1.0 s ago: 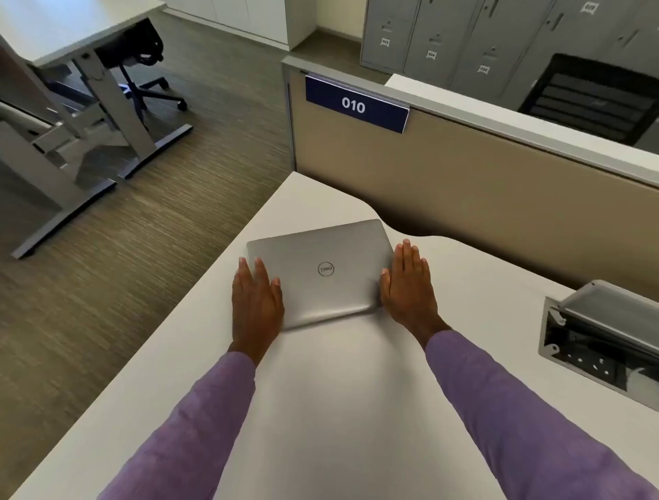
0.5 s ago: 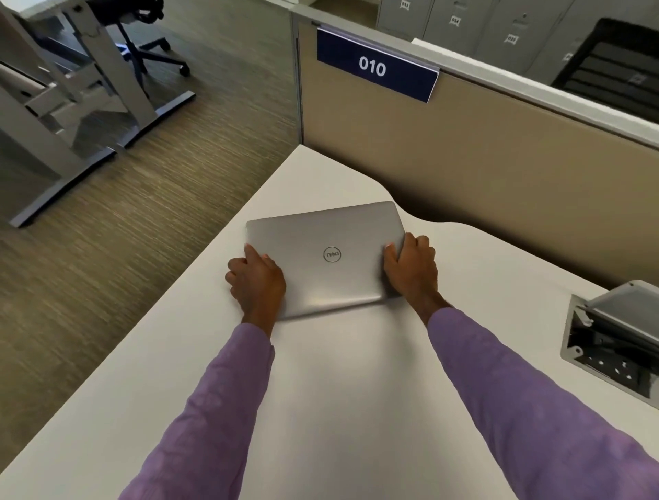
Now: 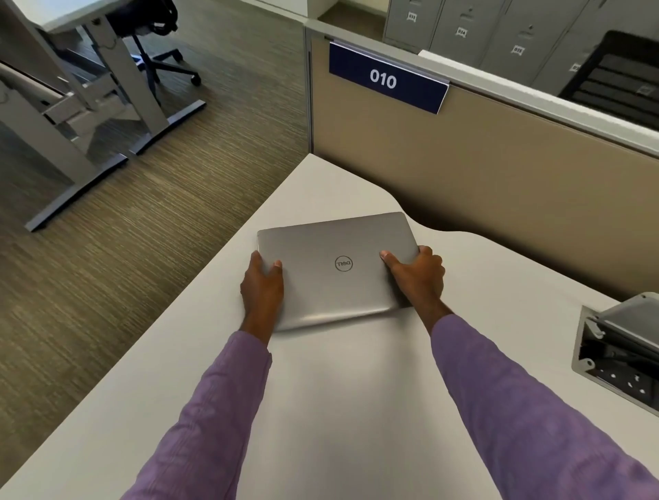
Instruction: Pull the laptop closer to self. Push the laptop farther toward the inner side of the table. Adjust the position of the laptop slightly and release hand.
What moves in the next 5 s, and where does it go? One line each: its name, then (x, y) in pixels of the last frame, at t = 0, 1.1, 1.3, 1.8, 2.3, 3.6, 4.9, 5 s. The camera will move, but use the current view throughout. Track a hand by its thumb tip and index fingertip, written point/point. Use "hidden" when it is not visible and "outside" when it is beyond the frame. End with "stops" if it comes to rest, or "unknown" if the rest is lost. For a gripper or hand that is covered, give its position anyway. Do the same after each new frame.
silver Dell laptop: (343, 268) (373, 378) (385, 415) outside outside outside outside outside
left hand: (276, 263)/(271, 263) (290, 374)/(263, 343) (295, 409)/(264, 375) (318, 489)/(287, 445) outside/(291, 476) outside/(297, 480) outside/(357, 452) outside/(360, 450)
right hand: (383, 252)/(415, 252) (435, 360)/(466, 349) (450, 395)/(483, 381) (480, 487)/(510, 471) outside outside outside outside

